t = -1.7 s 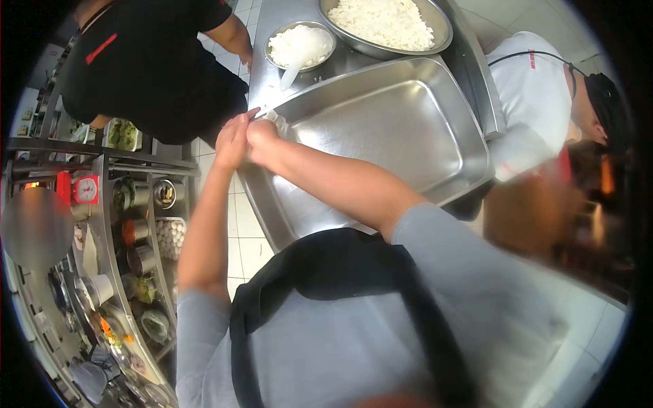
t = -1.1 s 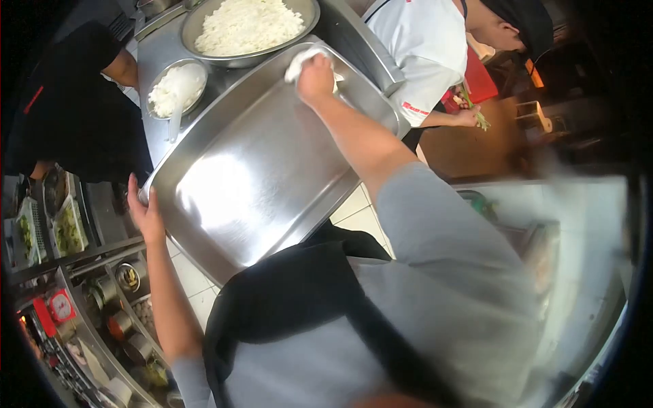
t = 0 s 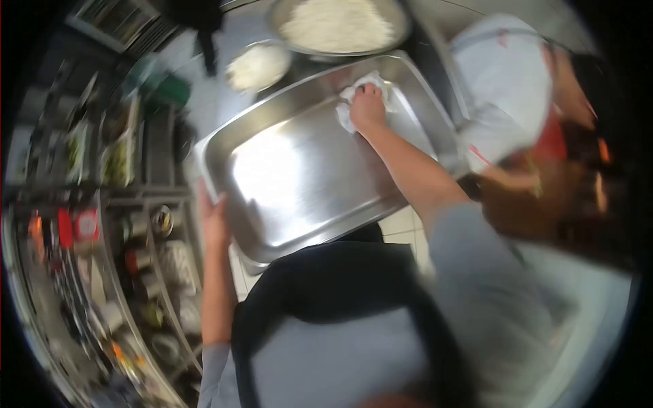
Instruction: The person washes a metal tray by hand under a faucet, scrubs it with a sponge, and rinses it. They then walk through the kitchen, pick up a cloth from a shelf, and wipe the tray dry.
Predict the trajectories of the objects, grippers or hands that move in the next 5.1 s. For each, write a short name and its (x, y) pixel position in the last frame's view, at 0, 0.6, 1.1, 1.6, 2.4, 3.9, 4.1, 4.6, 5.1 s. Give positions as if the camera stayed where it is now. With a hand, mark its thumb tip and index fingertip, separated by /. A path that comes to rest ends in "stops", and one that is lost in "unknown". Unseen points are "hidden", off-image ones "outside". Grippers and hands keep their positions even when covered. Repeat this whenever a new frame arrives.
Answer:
crumpled white wiping cloth: (360, 99) (259, 200) (389, 98) (318, 154) (405, 158) (389, 121) (395, 107) (380, 120) (259, 165)
left hand: (223, 197)/(203, 181) (243, 214)/(227, 190) (251, 228)/(245, 218) (242, 224)/(235, 213) (245, 216)/(237, 207) (234, 203)/(229, 193) (236, 207)/(230, 197) (239, 213)/(231, 204) (248, 220)/(235, 210)
right hand: (357, 99)/(358, 93) (269, 213)/(263, 208) (399, 96)/(401, 86) (341, 155)/(337, 151) (430, 163)/(421, 164) (397, 121)/(386, 96) (409, 99)/(402, 77) (395, 104)/(385, 95) (253, 190)/(246, 179)

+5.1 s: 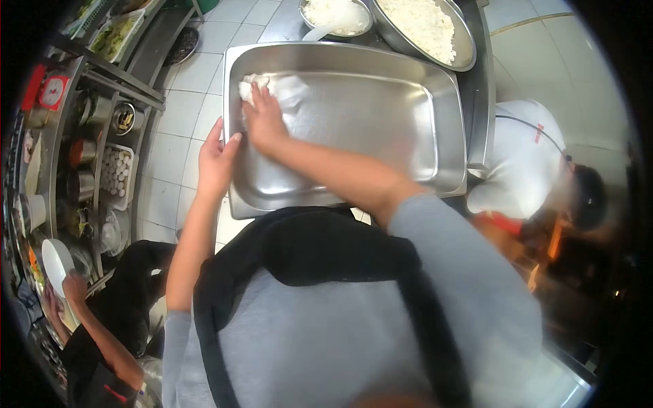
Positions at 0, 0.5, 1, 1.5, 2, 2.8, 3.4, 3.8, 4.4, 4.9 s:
large rectangular stainless steel tray: (344, 128) (348, 128) (346, 125) (345, 124) (348, 132) (343, 145) (352, 133) (350, 137) (337, 151) (339, 152)
crumpled white wiping cloth: (269, 92) (428, 111) (438, 122) (282, 76) (267, 192) (274, 202) (260, 209) (412, 201) (433, 113) (424, 227)
left hand: (235, 138)/(223, 123) (240, 137)/(229, 121) (239, 130)/(226, 117) (243, 135)/(229, 117) (246, 137)/(232, 120) (239, 127)/(233, 109) (236, 123)/(229, 104) (232, 125)/(227, 107) (222, 157)/(210, 121) (217, 154)/(212, 116)
right hand: (249, 112)/(247, 98) (398, 116)/(401, 101) (428, 142)/(428, 124) (286, 92)/(275, 71) (281, 196)/(260, 180) (283, 214)/(266, 201) (290, 218)/(263, 216) (431, 210)/(413, 199) (432, 124)/(429, 123) (427, 221)/(415, 222)

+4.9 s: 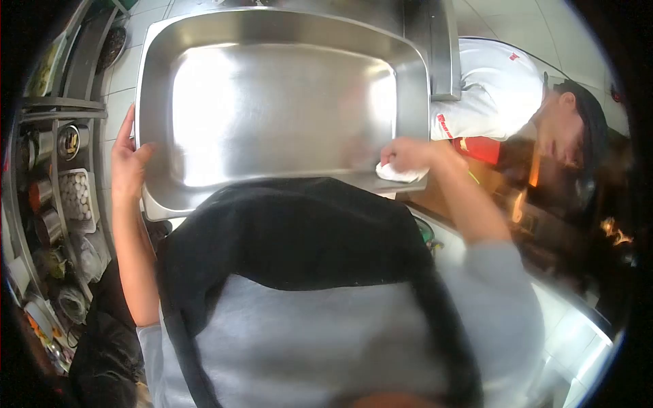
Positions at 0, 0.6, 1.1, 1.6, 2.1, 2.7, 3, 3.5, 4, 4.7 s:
large rectangular stainless steel tray: (283, 107) (276, 112) (281, 103) (278, 101) (286, 105) (288, 106) (262, 93) (261, 81) (279, 81) (284, 64)
crumpled white wiping cloth: (398, 171) (394, 141) (183, 67) (379, 51) (243, 18) (393, 144) (295, 161) (174, 32) (192, 132) (185, 21)
left hand: (150, 147)/(138, 110) (147, 151)/(128, 119) (152, 149)/(132, 115) (151, 152)/(134, 116) (159, 147)/(144, 108) (160, 137)/(145, 101) (138, 123)/(134, 103) (130, 119)/(134, 104) (156, 121)/(144, 103) (162, 138)/(140, 100)
right hand: (399, 164)/(386, 167) (396, 161)/(391, 159) (187, 82)/(176, 87) (383, 65)/(375, 58) (263, 35)/(261, 39) (397, 156)/(395, 154) (304, 175)/(292, 167) (176, 16)/(186, 1) (207, 128)/(188, 126) (171, 34)/(185, 22)

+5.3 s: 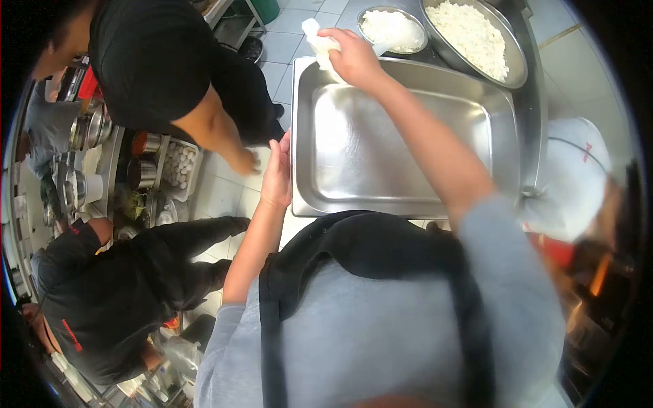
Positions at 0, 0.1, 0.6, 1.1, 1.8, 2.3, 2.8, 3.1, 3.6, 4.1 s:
large rectangular stainless steel tray: (404, 141) (403, 139) (397, 137) (401, 139) (399, 138) (393, 132) (392, 139) (392, 139) (410, 132) (415, 129)
crumpled white wiping cloth: (323, 48) (302, 58) (326, 130) (472, 122) (322, 137) (428, 173) (323, 102) (446, 169) (481, 133) (537, 94)
left hand: (271, 139)/(301, 127) (267, 137)/(299, 126) (245, 140)/(289, 125) (297, 164)/(294, 127) (299, 162)/(294, 131) (297, 161)/(290, 127) (297, 167)/(284, 131) (292, 160)/(285, 124) (295, 108)/(284, 89) (295, 138)/(290, 109)
right hand: (334, 49)/(323, 32) (312, 65)/(298, 55) (330, 140)/(317, 138) (475, 124)/(469, 120) (346, 139)/(327, 133) (437, 178)/(430, 180) (331, 113)/(321, 110) (453, 173)/(449, 176) (492, 145)/(487, 117) (537, 96)/(543, 95)

